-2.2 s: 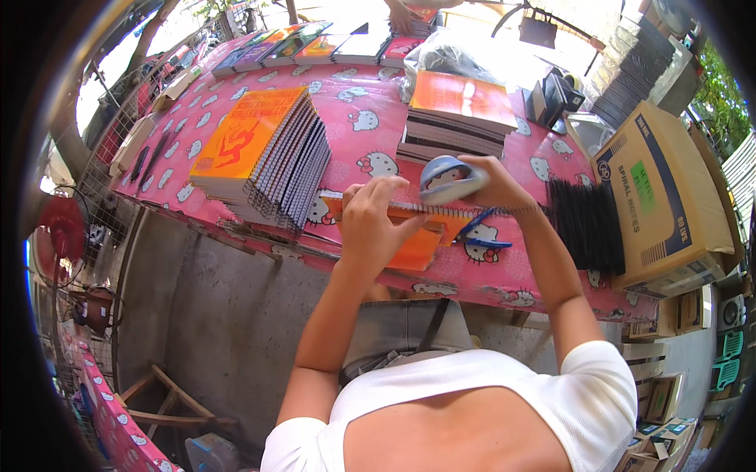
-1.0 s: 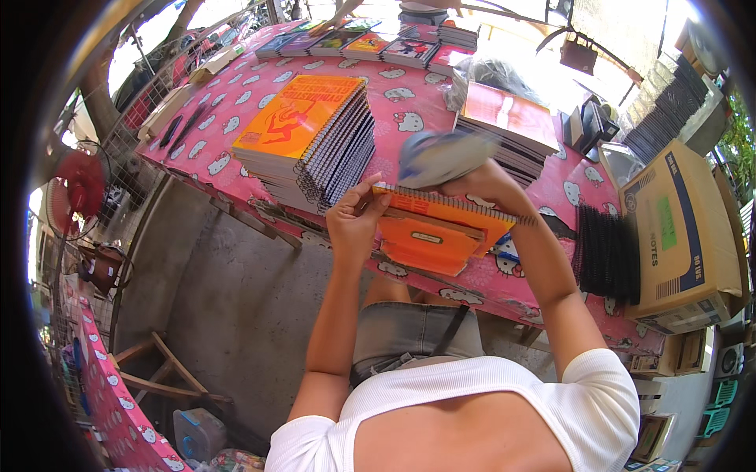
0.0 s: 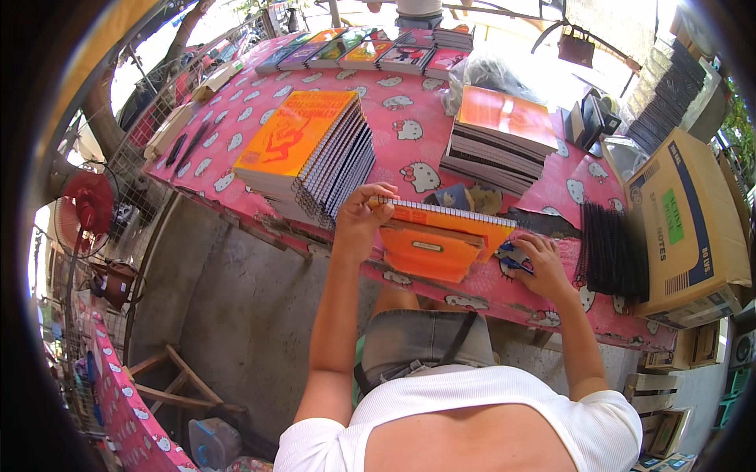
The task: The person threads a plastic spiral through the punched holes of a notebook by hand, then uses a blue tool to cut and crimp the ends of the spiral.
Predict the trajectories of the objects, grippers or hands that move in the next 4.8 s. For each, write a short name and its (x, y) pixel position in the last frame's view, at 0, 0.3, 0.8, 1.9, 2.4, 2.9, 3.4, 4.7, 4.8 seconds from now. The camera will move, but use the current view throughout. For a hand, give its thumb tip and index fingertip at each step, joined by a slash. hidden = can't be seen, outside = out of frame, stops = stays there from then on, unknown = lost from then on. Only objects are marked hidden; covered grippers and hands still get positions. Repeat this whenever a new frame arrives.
blue-handled cutting pliers: (512, 256) (511, 257) (497, 290) (521, 272) stops
orange gymnastics notebook: (444, 222) (443, 221) (406, 221) (281, 115) (291, 129) stops
orange gymnastics notebook: (507, 117) (507, 117) (507, 117) (507, 117) (509, 117) (469, 193) (424, 226) stops
black plastic spiral coil: (446, 211) (446, 209) (459, 232) (240, 87) hidden hidden hidden hidden hidden
left hand: (390, 197)/(387, 190) (388, 197)/(383, 189) (454, 270)/(444, 259) (218, 121)/(215, 140) (228, 144)/(221, 148) (417, 199)/(401, 173) (407, 238)/(365, 202) (485, 234)/(485, 219) (484, 236)/(484, 220)
right hand: (512, 274)/(517, 241) (507, 273)/(519, 238) (495, 305)/(504, 270) (535, 225)/(546, 207) (546, 127)/(557, 138) (513, 220)/(516, 206) (468, 271)/(492, 231) (508, 238)/(511, 225) (506, 240)/(511, 223)

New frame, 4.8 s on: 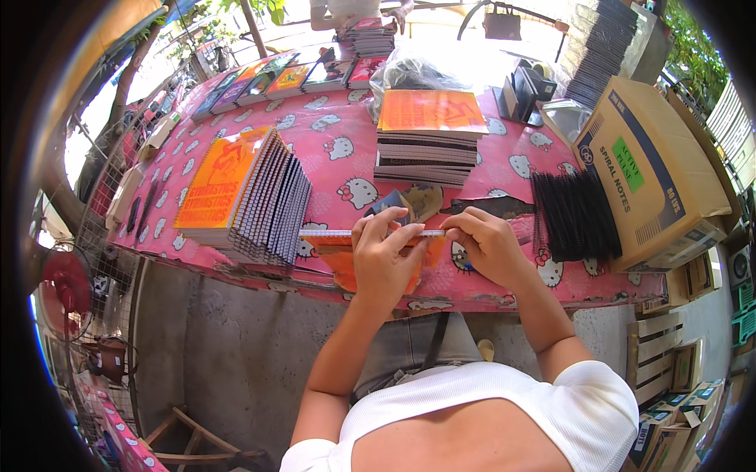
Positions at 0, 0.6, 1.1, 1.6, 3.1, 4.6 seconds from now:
blue and tan slipper: (408, 203) (408, 203) (408, 203) (393, 203) (414, 151) (405, 203)
blue-handled cutting pliers: (477, 263) (477, 263) (477, 263) (477, 263) (477, 263) (422, 305)
orange gymnastics notebook: (357, 241) (351, 244) (358, 247) (378, 250) (364, 246) (352, 244)
black plastic spiral coil: (454, 232) (449, 234) (464, 237) (467, 237) (409, 219) (408, 244)
left hand: (424, 240)/(419, 224) (424, 243)/(418, 227) (424, 242)/(398, 211) (414, 236)/(389, 221) (345, 227)/(310, 206) (390, 281)/(390, 279)
right hand: (448, 238)/(448, 220) (433, 239)/(438, 226) (437, 247)/(437, 232) (422, 217)/(417, 195) (394, 197)/(370, 174) (437, 303)/(428, 294)

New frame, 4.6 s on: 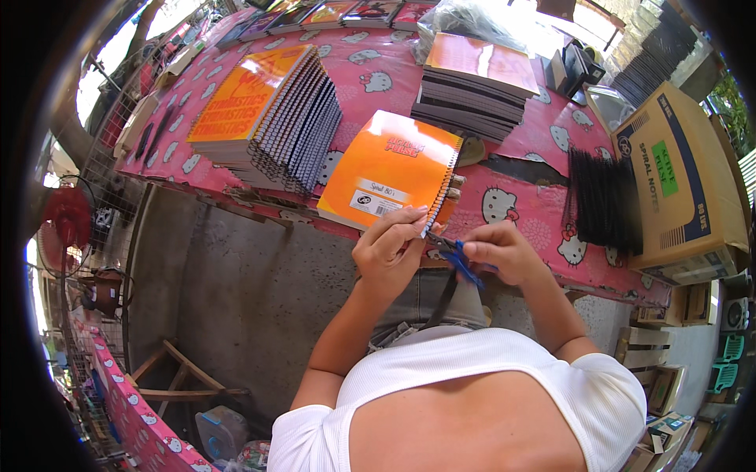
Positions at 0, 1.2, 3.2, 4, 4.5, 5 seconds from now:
blue-handled cutting pliers: (452, 254) hidden (519, 240) stops
orange gymnastics notebook: (391, 172) (247, 94) stops
orange gymnastics notebook: (481, 63) (481, 63) (387, 176) stops
black plastic spiral coil: (444, 186) (288, 101) hidden hidden hidden hidden
black plastic spiral coil: hidden hidden (569, 179) (496, 178) (502, 172) (497, 180)
left hand: (418, 223)/(420, 221) (181, 120)/(199, 135) (460, 181)/(460, 143) (463, 180)/(456, 163) (465, 182)/(454, 168) (457, 183)/(454, 162)
right hand: (464, 255)/(454, 244) (308, 54)/(311, 37) (553, 151)/(554, 140) (486, 181)/(486, 171) (489, 178)/(488, 166) (482, 184)/(485, 174)

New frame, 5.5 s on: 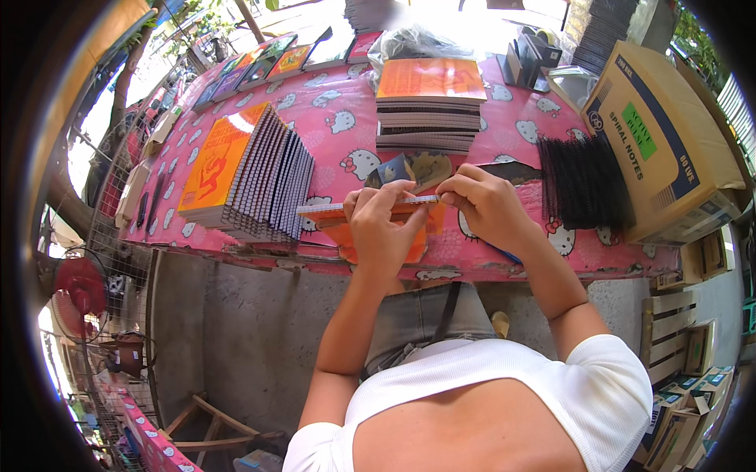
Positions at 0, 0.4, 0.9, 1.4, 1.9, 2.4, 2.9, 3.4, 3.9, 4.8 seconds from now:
blue and tan slipper: (411, 170) (411, 170) (408, 175) (485, 162) (414, 165) (402, 139) (359, 161) (408, 172) stops
blue-handled cutting pliers: (506, 254) (506, 254) (506, 254) (506, 254) (506, 254) (506, 254) (506, 254) (506, 254) (498, 235) (486, 229)
orange gymnastics notebook: (365, 215) (367, 220) (387, 219) (391, 217) (397, 217) (397, 206) (397, 203) (398, 205) (363, 216) (262, 151)
black plastic spiral coil: (455, 198) (451, 202) (475, 198) (456, 199) (440, 199) (418, 191) (401, 192) (390, 195) (405, 211) (206, 140)
left hand: (424, 206)/(412, 185) (423, 208)/(412, 184) (411, 212)/(394, 203) (414, 208)/(393, 200) (388, 209)/(359, 202) (362, 204)/(332, 194) (335, 201)/(310, 188) (328, 198)/(316, 186) (402, 244)/(392, 234) (190, 194)/(192, 221)
right hand: (448, 196)/(447, 188) (436, 208)/(434, 192) (440, 196)/(438, 175) (458, 170)/(453, 149) (432, 180)/(413, 150) (406, 176)/(376, 148) (374, 182)/(349, 160) (438, 186)/(438, 141) (492, 249)/(499, 220) (480, 235)/(486, 211)

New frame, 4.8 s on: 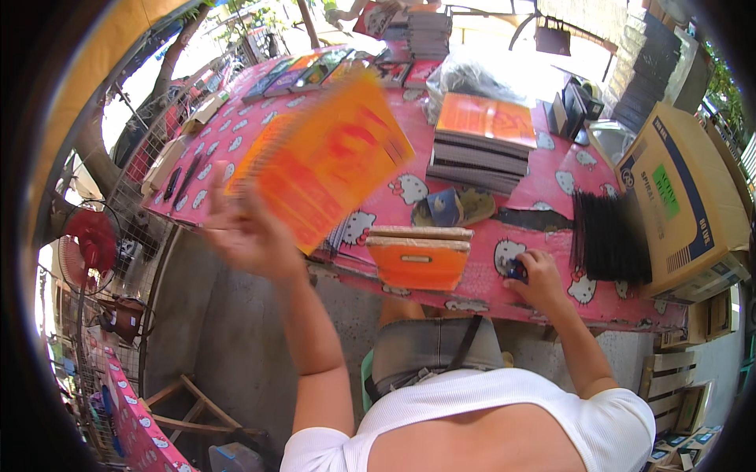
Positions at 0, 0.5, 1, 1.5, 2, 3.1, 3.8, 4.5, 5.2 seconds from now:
orange gymnastics notebook: (321, 159) (273, 157) stops
orange gymnastics notebook: (487, 119) (476, 121) (444, 182) (417, 235) (439, 237) (413, 235) (416, 245) (416, 244) (412, 241)
black plastic spiral coil: hidden hidden hidden hidden (580, 223) (508, 225) (507, 250) (505, 254) (496, 239)
left hand: (248, 185)/(243, 212) (217, 178)/(215, 186) (353, 179)/(324, 160) (393, 248)/(354, 214) (448, 237)/(402, 190) (474, 237)/(468, 224) (467, 261)/(469, 248) (473, 261)/(471, 244) (463, 245)/(458, 233)
right hand: (508, 275)/(516, 253) (518, 125)/(525, 137) (503, 196)/(510, 177) (462, 274)/(474, 234) (576, 197)/(580, 192) (493, 238)/(488, 224) (496, 253)/(491, 239) (499, 265)/(491, 255) (488, 245)/(490, 233)

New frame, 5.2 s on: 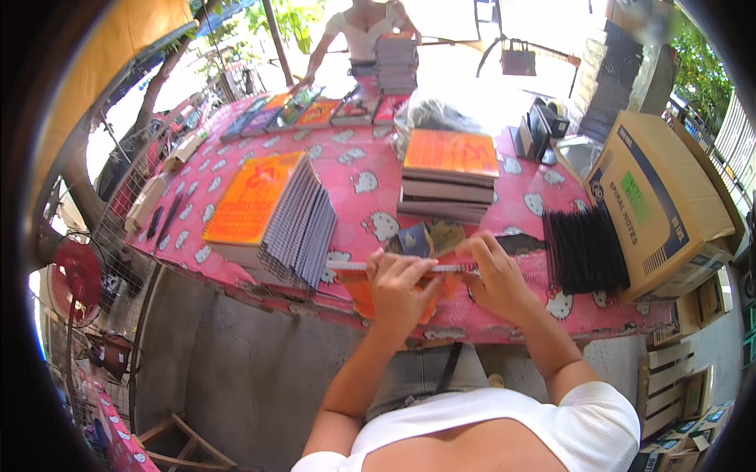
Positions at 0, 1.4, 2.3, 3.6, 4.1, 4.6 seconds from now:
blue and tan slipper: (428, 240) (428, 240) (428, 240) (458, 222) (439, 216) (381, 229)
orange gymnastics notebook: (387, 275) (389, 279) (386, 279) (399, 276) stops
black plastic spiral coil: (468, 268) (455, 271) (447, 269) (463, 262) (451, 261) (417, 259)
left hand: (437, 276)/(431, 265) (436, 274)/(416, 247) (423, 276)/(410, 247) (419, 271)/(396, 263) (386, 268)/(356, 254) (354, 263)/(334, 244)
right hand: (461, 274)/(461, 262) (438, 278)/(446, 263) (439, 276)/(441, 258) (470, 249)/(454, 227) (425, 252)/(405, 227) (404, 234)/(390, 215)

